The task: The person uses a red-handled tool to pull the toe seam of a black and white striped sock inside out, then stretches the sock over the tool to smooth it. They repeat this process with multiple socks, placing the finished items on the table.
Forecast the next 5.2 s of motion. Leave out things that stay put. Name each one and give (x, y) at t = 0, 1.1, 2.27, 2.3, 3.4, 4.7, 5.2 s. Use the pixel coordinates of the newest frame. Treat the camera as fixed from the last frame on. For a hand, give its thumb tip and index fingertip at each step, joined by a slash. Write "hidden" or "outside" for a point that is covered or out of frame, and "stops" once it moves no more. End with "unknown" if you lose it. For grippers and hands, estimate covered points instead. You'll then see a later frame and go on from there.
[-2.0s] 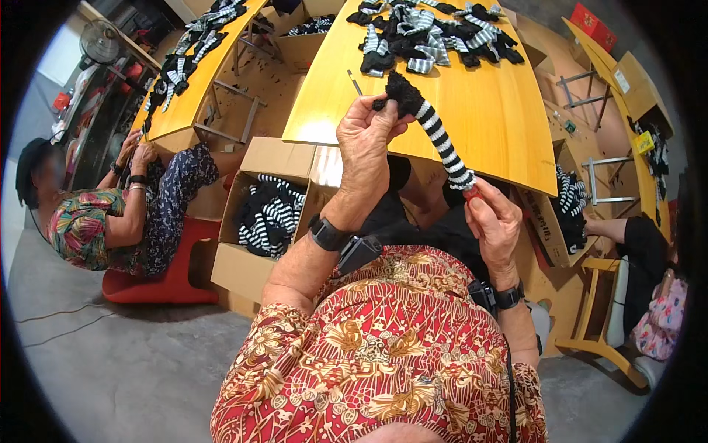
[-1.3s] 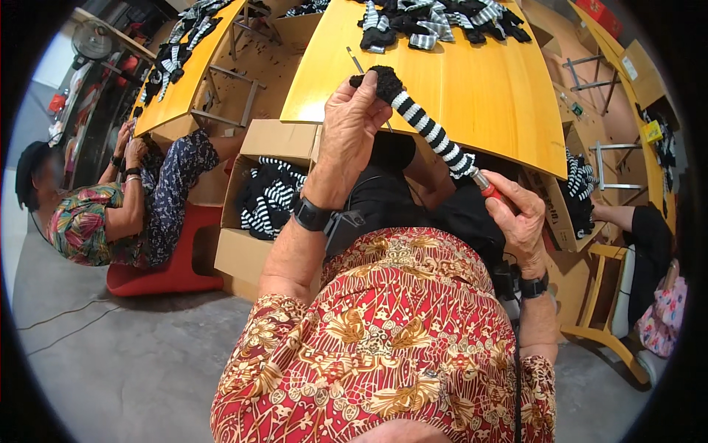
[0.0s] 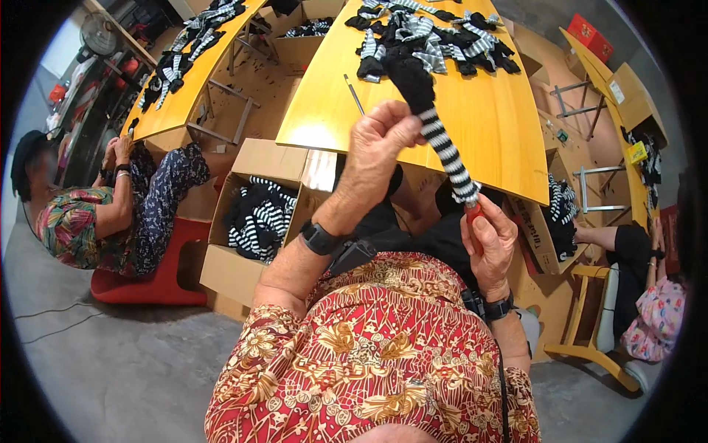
black and white striped sock: (431, 124) (415, 108) (401, 153) (402, 153) (401, 151) (397, 157) (398, 156)
red-handled screwdriver: (472, 210) (463, 190) (456, 215) (457, 215) (444, 211) stops
left hand: (416, 120)/(417, 124) (377, 92)/(379, 86) (372, 134)/(377, 131) (370, 136)/(374, 133) (355, 131)/(365, 134) (369, 143)/(371, 134) (376, 142)/(380, 134)
right hand: (479, 220)/(476, 192) (469, 204)/(464, 182) (457, 223)/(454, 189) (459, 222)/(455, 189) (448, 216)/(438, 189) (447, 227)/(440, 200) (448, 225)/(442, 195)

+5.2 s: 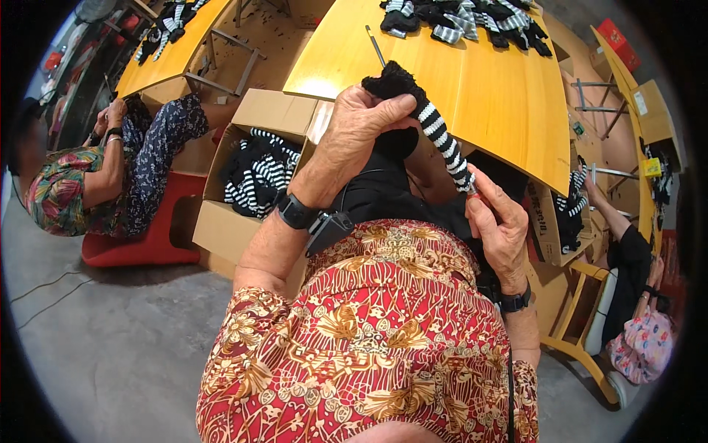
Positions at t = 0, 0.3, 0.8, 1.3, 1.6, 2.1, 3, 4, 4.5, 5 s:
black and white striped sock: (429, 119) (432, 120) (427, 126) (418, 127) (434, 114) (425, 127) (432, 117) (428, 119) (443, 127) (434, 102)
red-handled screwdriver: (471, 194) (481, 199) (475, 196) (467, 199) (473, 196) (477, 200) (475, 201) (488, 199) (478, 195) (478, 187)
left hand: (408, 100)/(411, 91) (401, 92)/(401, 84) (382, 82)/(397, 86) (379, 78)/(402, 81) (385, 84)/(404, 88) (405, 90)/(403, 63) (404, 95)/(407, 69) (400, 110)/(402, 105) (439, 134)/(439, 126) (398, 67)/(406, 57)
right hand: (473, 203)/(471, 170) (482, 204)/(482, 172) (479, 205)/(476, 175) (472, 203)/(464, 171) (476, 201)/(471, 171) (480, 208)/(477, 175) (485, 215)/(475, 185) (496, 213)/(487, 180) (482, 204)/(482, 170) (478, 200)/(477, 164)

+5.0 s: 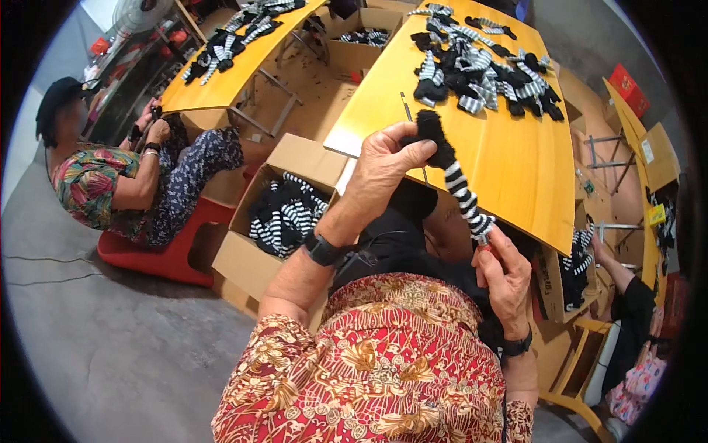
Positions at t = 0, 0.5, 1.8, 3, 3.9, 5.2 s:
black and white striped sock: (454, 172) (465, 169) (459, 171) (452, 186) (435, 177) hidden
red-handled screwdriver: (485, 246) (486, 237) (484, 236) (505, 134) (507, 142) (513, 193)
left hand: (428, 141)/(435, 131) (456, 161)/(455, 154) (448, 150)/(451, 155) (454, 169)/(451, 158) (435, 163)/(441, 163) (305, 165)/(296, 151)
right hand: (484, 258)/(486, 226) (483, 249)/(490, 217) (480, 249)/(483, 221) (481, 163)/(487, 157) (487, 161)/(491, 154) (532, 216)/(524, 199)

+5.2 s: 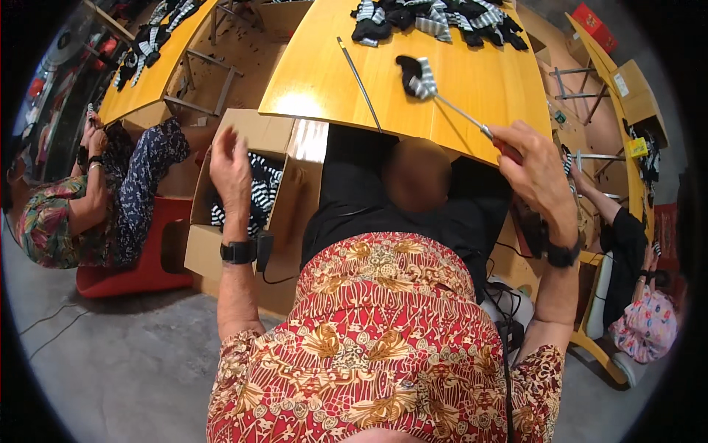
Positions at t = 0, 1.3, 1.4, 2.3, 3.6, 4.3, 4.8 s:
red-handled screwdriver: (482, 128) (420, 83) stops
grey and white striped sock: (417, 78) (425, 103) (445, 111) (477, 145) (472, 134) (480, 152) (483, 157)
left hand: (243, 139)/(232, 127) (429, 125)/(433, 113) (448, 138)/(450, 123) (466, 170)/(459, 159) (458, 152)/(455, 147) stops
right hand: (509, 153)/(497, 134) (444, 125)/(435, 118) (446, 113)/(434, 111) (481, 167)/(478, 147) (468, 165)/(463, 160) (468, 164)/(461, 158) (472, 165)/(468, 163)

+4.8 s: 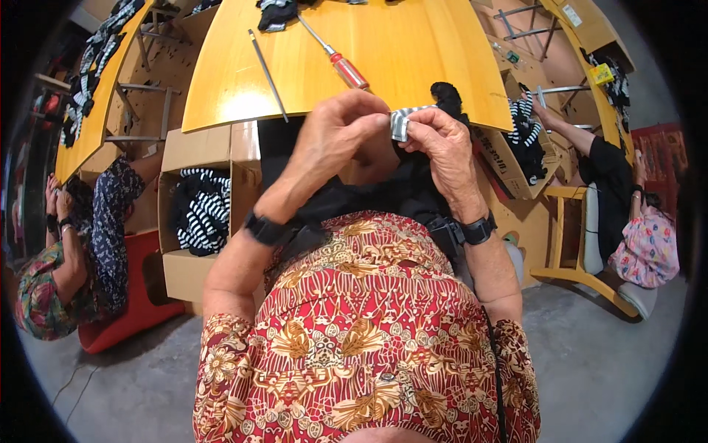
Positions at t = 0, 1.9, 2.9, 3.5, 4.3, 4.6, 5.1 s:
grey and white striped sock: (418, 113) (429, 95) (427, 100) (415, 106) (385, 134) (390, 138) (391, 129)
right hand: (410, 124)/(405, 124) (449, 84)/(447, 85) (445, 88)/(444, 91) (428, 92)/(426, 97) (400, 130)/(396, 135) stops

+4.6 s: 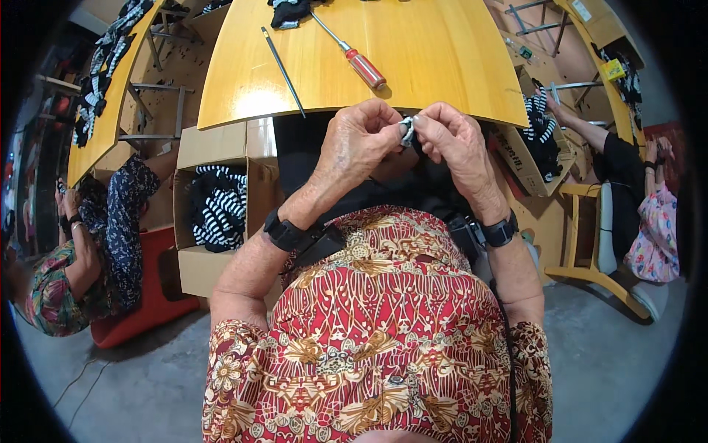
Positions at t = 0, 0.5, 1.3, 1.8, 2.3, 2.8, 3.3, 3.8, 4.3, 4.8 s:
grey and white striped sock: (407, 133) (408, 124) (422, 129) (419, 112) (429, 102) (429, 110) (444, 127) (430, 121) (423, 126) (433, 117)
left hand: (402, 126)/(400, 127) (403, 118)/(402, 117) (410, 111)/(411, 117) (421, 80)/(418, 83) (430, 87)/(427, 87) (424, 106)/(421, 104) (441, 116)/(438, 117) (437, 123)/(426, 125) (419, 113)/(414, 113) (438, 117)/(436, 106)
right hand: (418, 124)/(418, 130) (419, 126)/(416, 126) (431, 104)/(431, 120) (426, 80)/(435, 92) (445, 91)/(443, 78) (449, 101)/(446, 97) (458, 119)/(458, 114) (445, 125)/(445, 126) (437, 123)/(437, 128) (448, 116)/(446, 114)

